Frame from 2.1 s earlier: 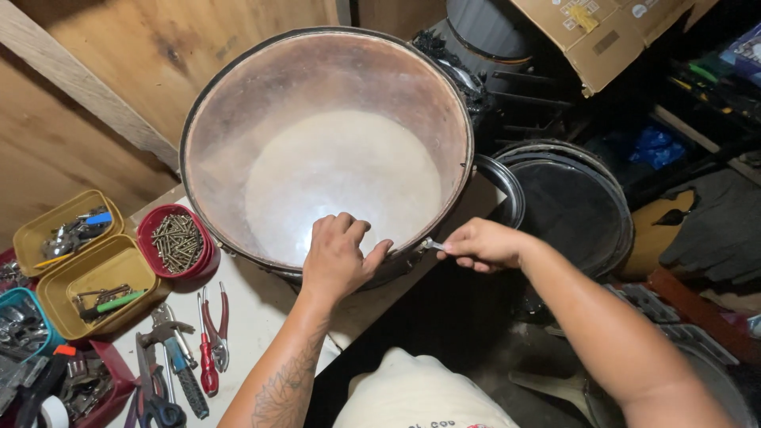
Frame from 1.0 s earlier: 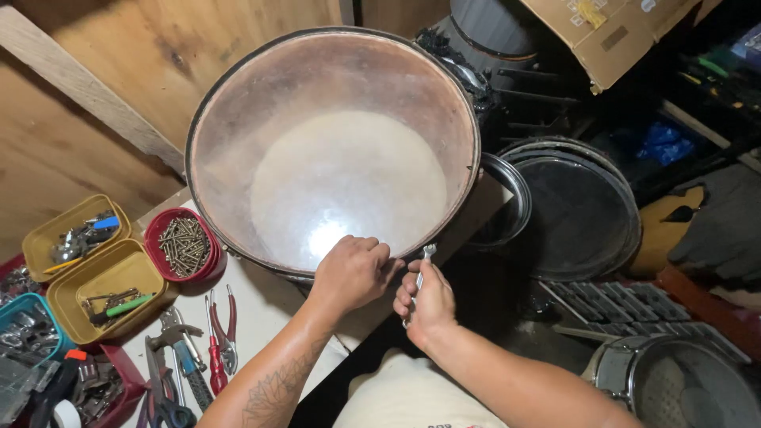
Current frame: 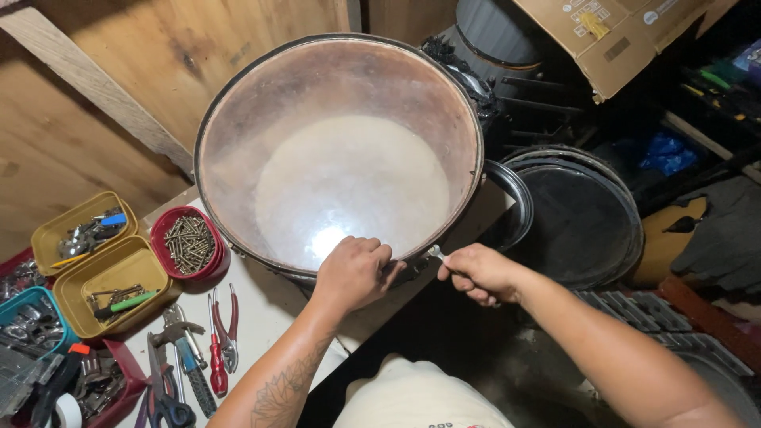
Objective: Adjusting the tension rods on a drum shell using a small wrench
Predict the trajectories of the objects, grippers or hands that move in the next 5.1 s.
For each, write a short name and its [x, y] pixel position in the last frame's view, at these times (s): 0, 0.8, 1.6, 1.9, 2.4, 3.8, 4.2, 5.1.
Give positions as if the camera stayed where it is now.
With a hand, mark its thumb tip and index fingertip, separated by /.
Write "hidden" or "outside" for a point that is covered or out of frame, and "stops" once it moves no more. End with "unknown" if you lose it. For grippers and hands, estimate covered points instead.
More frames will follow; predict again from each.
small silver wrench: [459, 272] [412, 286] [449, 283] [456, 278] [456, 284] [439, 293] [458, 282] [419, 294]
right hand: [446, 261]/[441, 277] [421, 260]/[405, 263] [442, 267]/[430, 285] [445, 263]/[439, 286] [440, 264]/[434, 283] [434, 262]/[418, 277] [435, 258]/[433, 283] [427, 263]/[406, 273]

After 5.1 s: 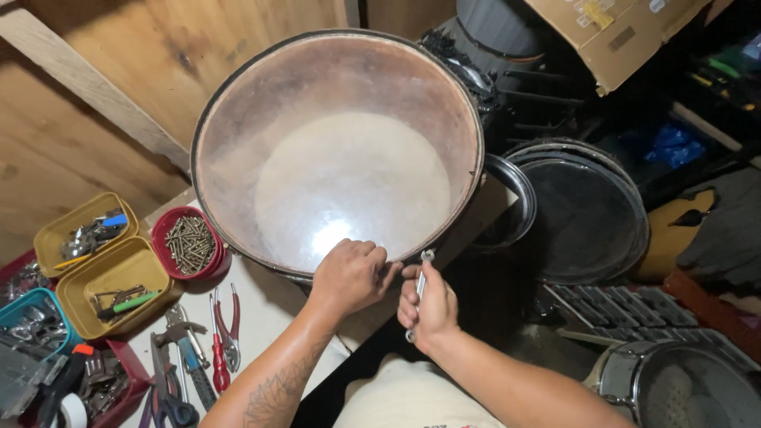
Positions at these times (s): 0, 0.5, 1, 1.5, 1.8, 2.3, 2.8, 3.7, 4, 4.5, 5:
large drum with clear head: [338, 155] [335, 157] [336, 156] [335, 156] [338, 159] [339, 166] [333, 156] [325, 132] [322, 134] [316, 137] [307, 137]
small silver wrench: [420, 292] [454, 283] [456, 282] [410, 288] [418, 296] [442, 296] [461, 244] [476, 177] [461, 235] [446, 236] [452, 220]
left hand: [392, 268]/[375, 270] [396, 264]/[374, 268] [397, 264]/[376, 269] [386, 270]/[374, 270] [394, 266]/[367, 269] [334, 289]/[308, 276] [378, 267]/[348, 267] [400, 192]/[380, 190] [319, 189]/[294, 194] [335, 196]/[311, 195] [339, 202]/[322, 199]
right hand: [428, 262]/[407, 272] [438, 259]/[430, 278] [438, 257]/[432, 276] [419, 258]/[402, 264] [426, 268]/[410, 279] [444, 269]/[423, 272] [464, 213]/[447, 222] [476, 156]/[460, 159] [446, 216]/[440, 233] [432, 218]/[422, 230] [438, 210]/[437, 221]

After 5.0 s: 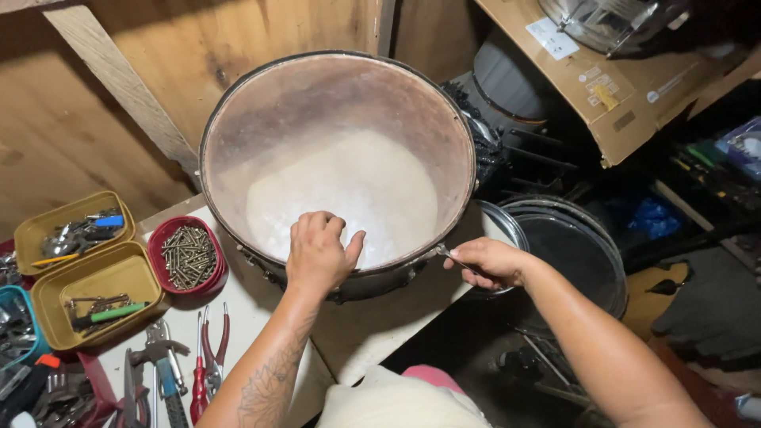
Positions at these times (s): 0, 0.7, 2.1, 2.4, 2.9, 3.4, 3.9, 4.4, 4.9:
small silver wrench: [465, 266] [464, 267] [446, 287] [426, 288] [457, 281] [463, 279] [451, 288] [419, 286] [456, 283]
left hand: [360, 236]/[342, 230] [371, 240]/[346, 231] [393, 275]/[374, 223] stops
right hand: [453, 255]/[450, 266] [450, 258]/[455, 276] [445, 266]/[437, 283] [438, 265]/[420, 271] [449, 259]/[438, 277] [449, 260]/[445, 283] [444, 264]/[433, 280] [433, 264]/[414, 266] [445, 261]/[435, 281]

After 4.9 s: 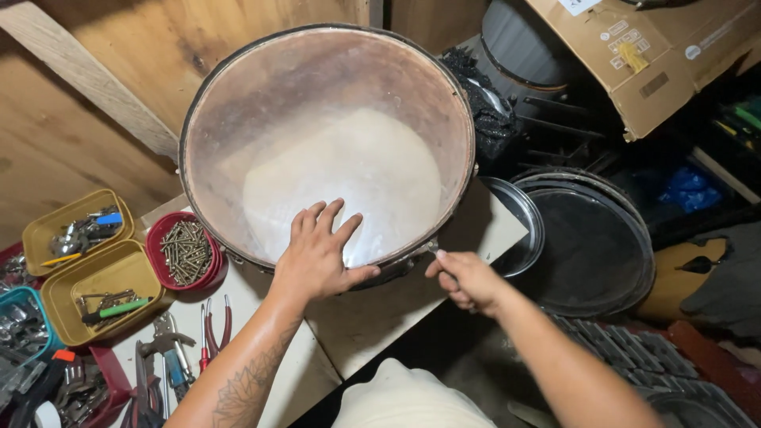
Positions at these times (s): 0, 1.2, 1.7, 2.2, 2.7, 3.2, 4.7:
small silver wrench: [452, 275] [419, 281] [451, 275] [464, 257] [463, 245] [462, 261] [453, 274]
right hand: [440, 251]/[430, 272] [429, 258]/[408, 261] [440, 250]/[430, 270] [443, 248]/[448, 272] [444, 247]/[449, 262] [443, 256]/[448, 274] [440, 251]/[433, 273]

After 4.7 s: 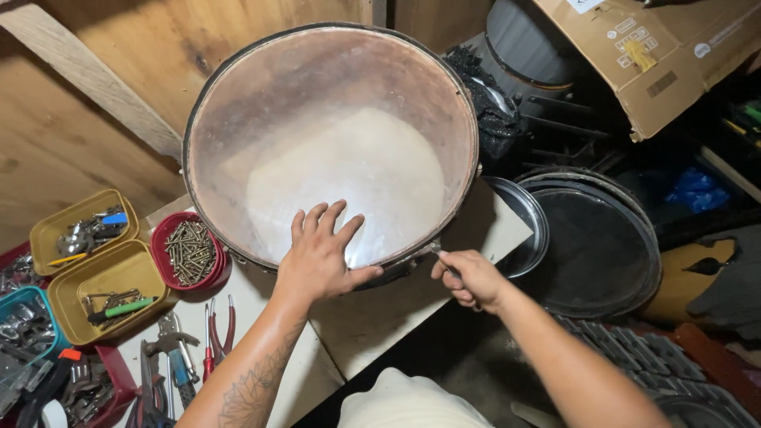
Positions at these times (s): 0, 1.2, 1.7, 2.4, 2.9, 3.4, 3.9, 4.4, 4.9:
large drum with clear head: [331, 152] [332, 151] [333, 151] [333, 152] [330, 152] [331, 155] [331, 161] [351, 183] [345, 177]
small silver wrench: [455, 276] [467, 258] [470, 246] [465, 245] [426, 276] [426, 299] [452, 332] [446, 318] [480, 269]
left hand: [382, 273]/[360, 220] [382, 274]/[361, 221] [382, 273]/[362, 220] [383, 273]/[361, 222] [382, 272]/[360, 222] [380, 269]/[358, 216] [320, 288]/[297, 262] [368, 305]/[340, 311] [403, 289]/[390, 294]
right hand: [442, 253]/[435, 274] [446, 250]/[451, 272] [447, 246]/[457, 265] [447, 249]/[454, 261] [431, 254]/[418, 261] [437, 268]/[419, 276] [447, 333]/[438, 334] [443, 307]/[431, 305] [481, 248]/[465, 250]

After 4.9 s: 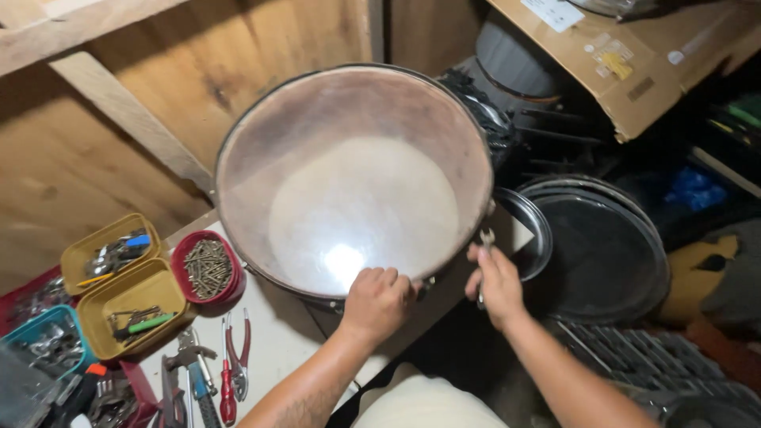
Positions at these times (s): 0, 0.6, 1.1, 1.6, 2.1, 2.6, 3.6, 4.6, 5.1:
small silver wrench: [485, 269] [462, 300] [467, 290] [441, 296] [442, 302] [466, 296] [481, 280] [477, 284] [480, 274]
left hand: [412, 287]/[400, 293] [392, 243]/[376, 238] [396, 246]/[377, 239] [419, 273]/[403, 245] [414, 269]/[399, 241] stops
right hand: [485, 249]/[470, 252] [456, 282]/[440, 292] [457, 276]/[448, 292] [437, 281]/[433, 282] [446, 282]/[431, 281] [452, 274]/[443, 289] [459, 268]/[458, 284] stops

